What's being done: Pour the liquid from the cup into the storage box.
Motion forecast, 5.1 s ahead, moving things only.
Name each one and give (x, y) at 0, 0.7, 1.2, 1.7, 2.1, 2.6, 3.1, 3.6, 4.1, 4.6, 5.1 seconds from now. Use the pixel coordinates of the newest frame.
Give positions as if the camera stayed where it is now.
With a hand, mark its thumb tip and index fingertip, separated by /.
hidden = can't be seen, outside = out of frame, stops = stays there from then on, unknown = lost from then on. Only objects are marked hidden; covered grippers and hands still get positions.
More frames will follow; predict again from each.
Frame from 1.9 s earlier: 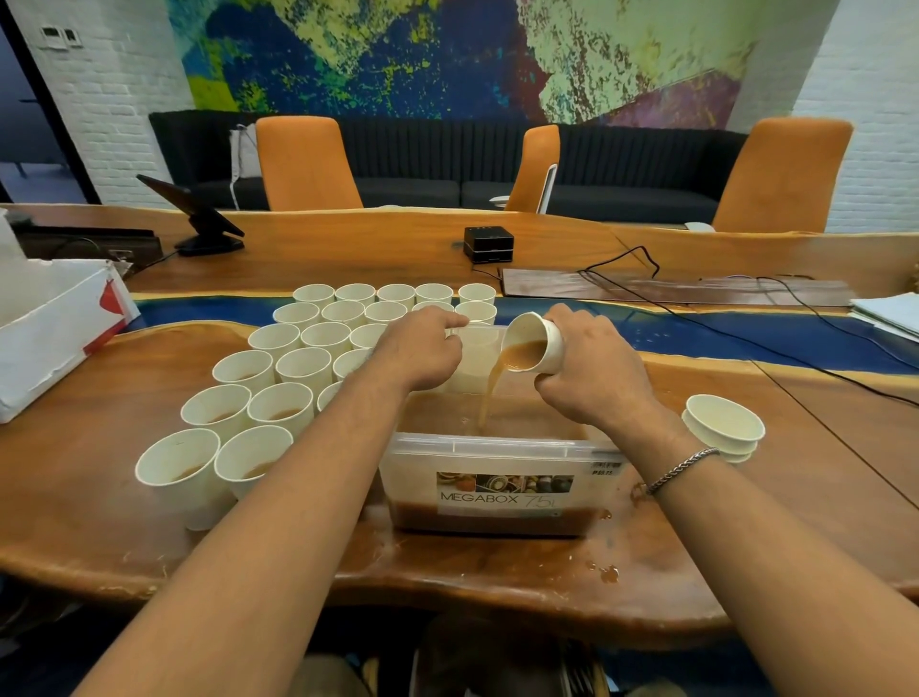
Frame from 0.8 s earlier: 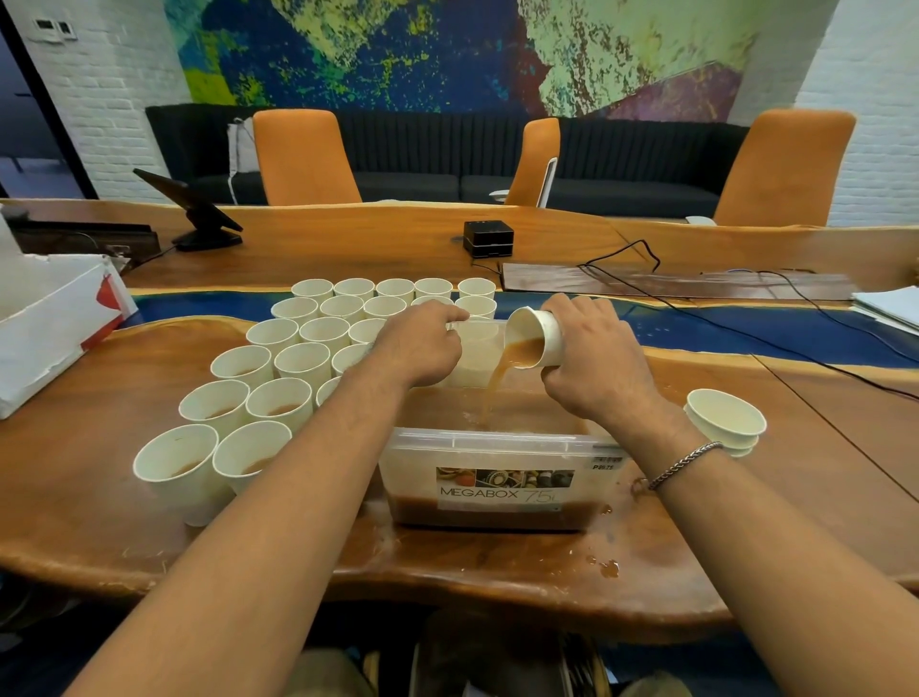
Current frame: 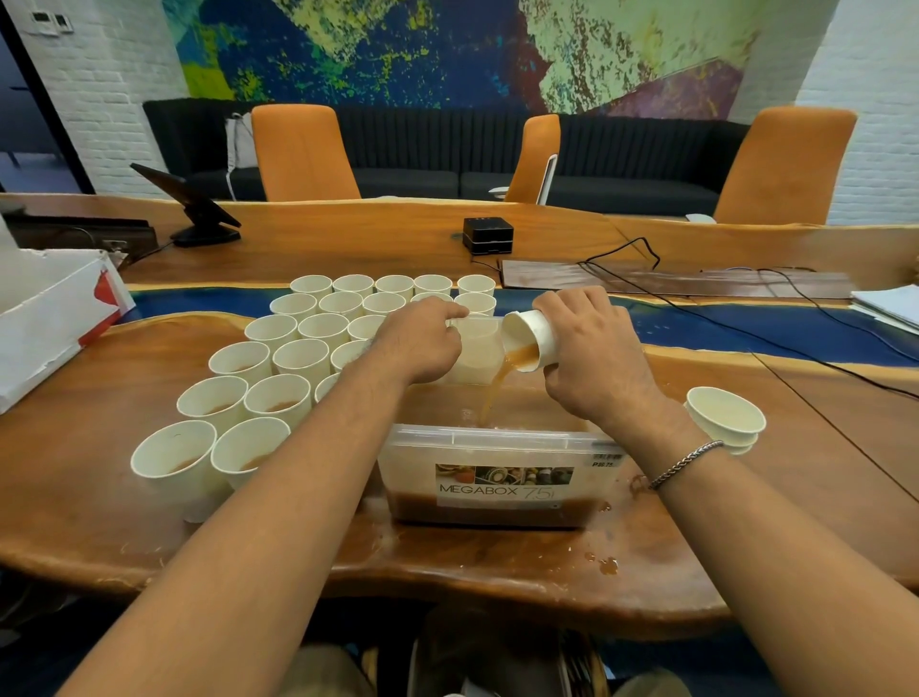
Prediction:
white paper cup: (530, 339) (524, 331) (580, 298) (759, 304) (755, 376) (728, 407) stops
white paper cup: hidden hidden hidden hidden hidden hidden (477, 353) (483, 344) (540, 328) (561, 257) (555, 254)
left hand: (448, 325)/(467, 304) (447, 324)/(466, 307) (539, 259)/(559, 299) (729, 227)/(738, 268) (724, 319)/(734, 326) (639, 278)/(638, 313) (454, 306)/(451, 309) (460, 328)/(452, 323) (509, 303)/(493, 315) (540, 214)/(539, 235) (527, 196)/(528, 218)
right hand: (543, 363)/(534, 302) (542, 358)/(537, 295) (542, 320)/(580, 271) (748, 281)/(767, 260) (731, 373)/(764, 336) (641, 304)/(662, 286) (494, 311)/(511, 314) (501, 336)/(506, 329) (575, 314)/(575, 322) (587, 221)/(592, 222) (525, 266)/(549, 233)

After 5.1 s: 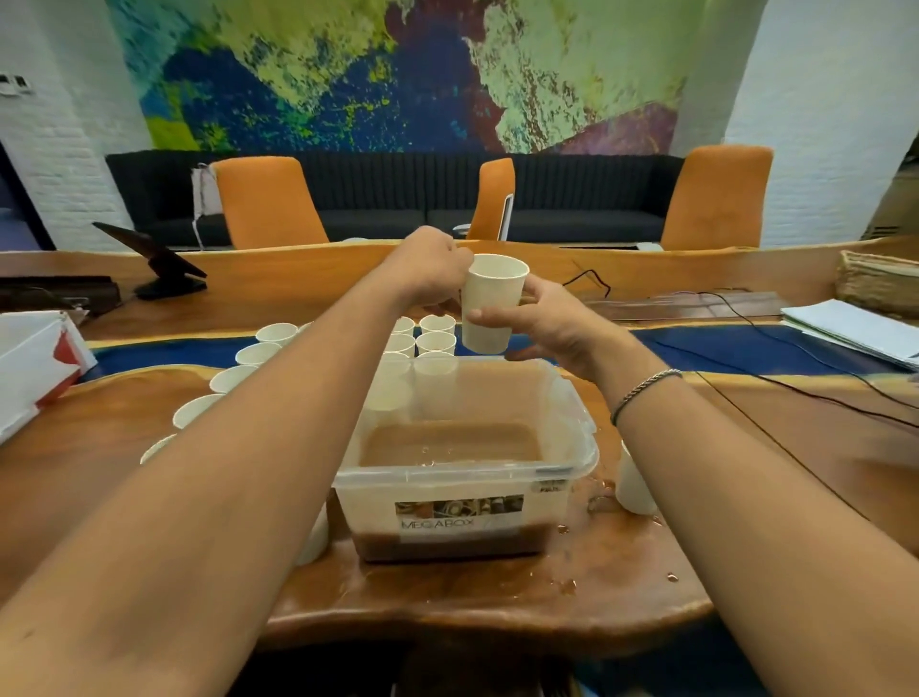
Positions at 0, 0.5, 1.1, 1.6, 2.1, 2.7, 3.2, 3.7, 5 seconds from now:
white paper cup: (491, 302) (486, 358) (476, 368) (481, 367) stops
left hand: (465, 250)/(469, 269) (421, 322)/(420, 347) (412, 352)/(421, 355) (413, 342)/(402, 385) (413, 340)/(412, 372) (413, 341)/(419, 374) (413, 343)/(419, 373) (413, 343)/(417, 374) (413, 345)/(406, 385)
right hand: (466, 313)/(489, 281) (466, 380)/(483, 329) (464, 406)/(479, 356) (477, 403)/(490, 347) (478, 406)/(489, 348) (483, 407)/(490, 348) (485, 406)/(491, 347) (488, 405)/(492, 345) (492, 401)/(486, 340)

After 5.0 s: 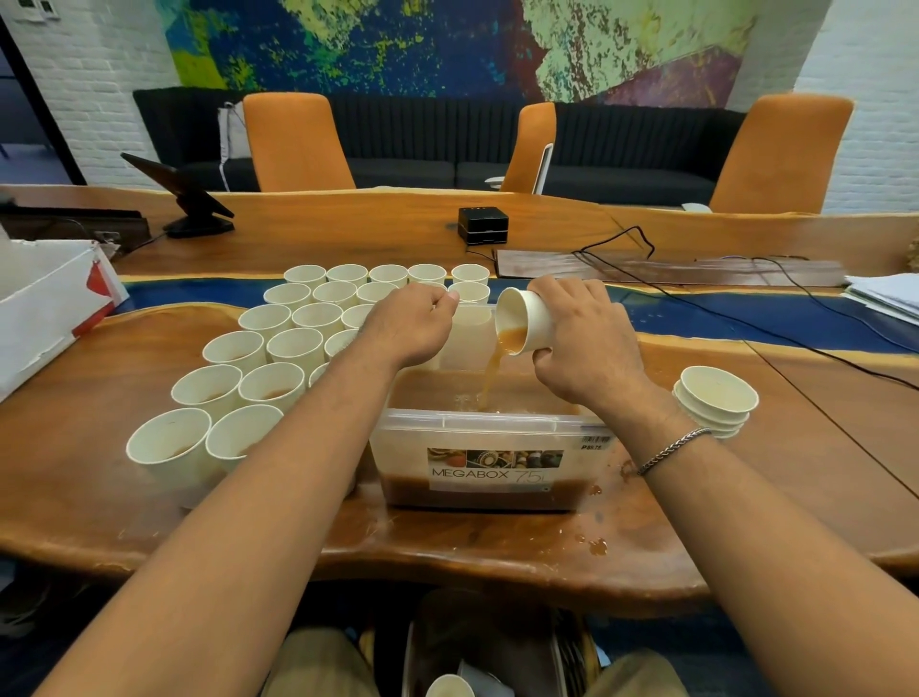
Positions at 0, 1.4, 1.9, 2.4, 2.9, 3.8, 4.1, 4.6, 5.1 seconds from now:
white paper cup: (526, 320) (520, 306) (540, 298) (709, 270) (747, 341) (727, 381) stops
white paper cup: (470, 329) (470, 329) (470, 329) (470, 329) (470, 329) (470, 329) (470, 329) (476, 324) (521, 272)
left hand: (451, 287)/(441, 330) (450, 286)/(452, 311) (482, 265)/(494, 293) (680, 197)/(688, 230) (724, 296)/(734, 324) (445, 271)/(448, 280) (450, 290)/(445, 286) (461, 304)/(455, 291) (496, 233)/(494, 245)
right hand: (532, 353)/(531, 286) (538, 337)/(521, 269) (512, 329)/(551, 266) (672, 281)/(730, 216) (711, 352)/(758, 304) (508, 270)/(513, 284) (493, 299)/(495, 311) (502, 303)/(501, 310) (549, 224)/(552, 238)

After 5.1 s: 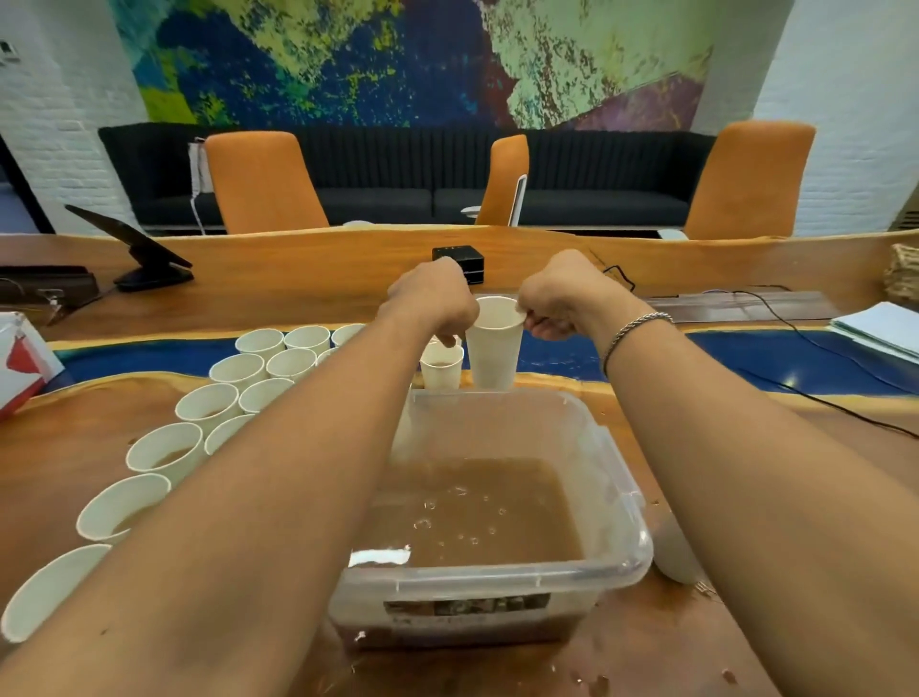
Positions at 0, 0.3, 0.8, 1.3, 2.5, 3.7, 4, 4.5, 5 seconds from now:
white paper cup: (494, 342) (501, 316) (513, 357) (497, 391) (495, 399) (495, 407) stops
left hand: (462, 304)/(462, 317) (465, 273)/(462, 272) (461, 257)/(464, 299) (424, 378)/(412, 421) (418, 391)/(426, 383) stops
right hand: (521, 293)/(524, 309) (492, 254)/(507, 269) (480, 373)/(508, 310) (470, 430)/(496, 360) (480, 448)/(498, 372) (487, 460)/(495, 382) (492, 458)/(495, 381) stops

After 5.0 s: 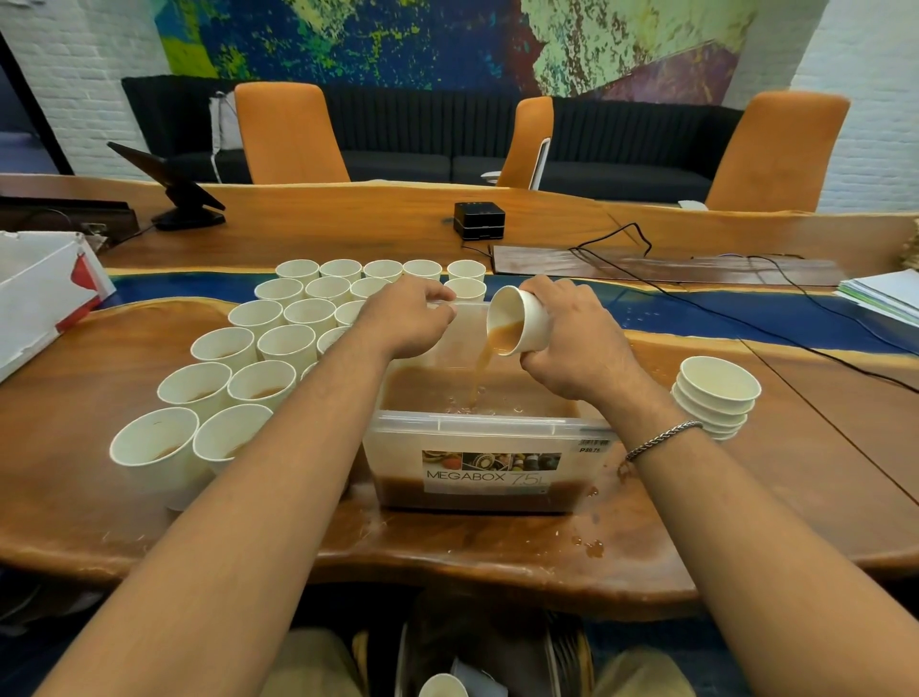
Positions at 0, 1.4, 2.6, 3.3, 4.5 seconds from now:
white paper cup: (518, 320) (519, 321) (532, 292) (802, 304) (710, 376)
left hand: (450, 301)/(454, 294) (452, 303)/(454, 295) (454, 272)/(460, 279) (760, 244)/(750, 241) (455, 259)/(451, 268)
right hand: (517, 358)/(520, 291) (526, 347)/(517, 279) (505, 330)/(540, 272) (721, 317)/(778, 260) (491, 258)/(505, 272)

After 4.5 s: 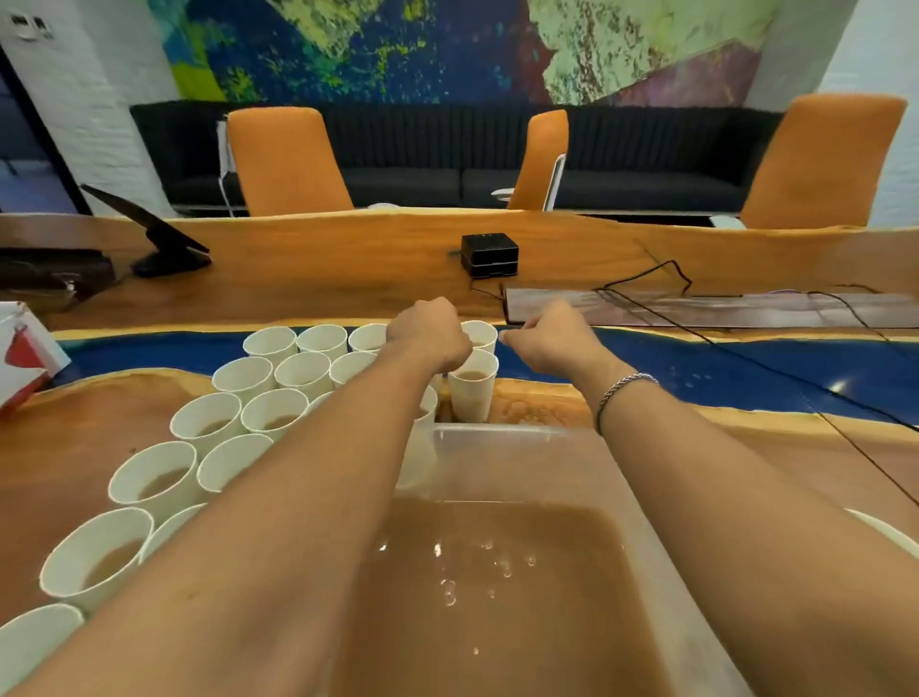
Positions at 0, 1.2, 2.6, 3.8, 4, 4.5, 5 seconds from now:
white paper cup: (472, 384) (549, 342) (565, 466) (536, 478) stops
left hand: (458, 337)/(453, 346) (526, 295)/(525, 312) (449, 388)/(442, 426) (451, 419)/(460, 407) stops
right hand: (504, 336)/(521, 355) (581, 307)/(582, 323) (524, 495)/(557, 403) (529, 527)/(544, 443) (533, 530)/(544, 453) (534, 526)/(545, 440) (537, 527)/(545, 439)

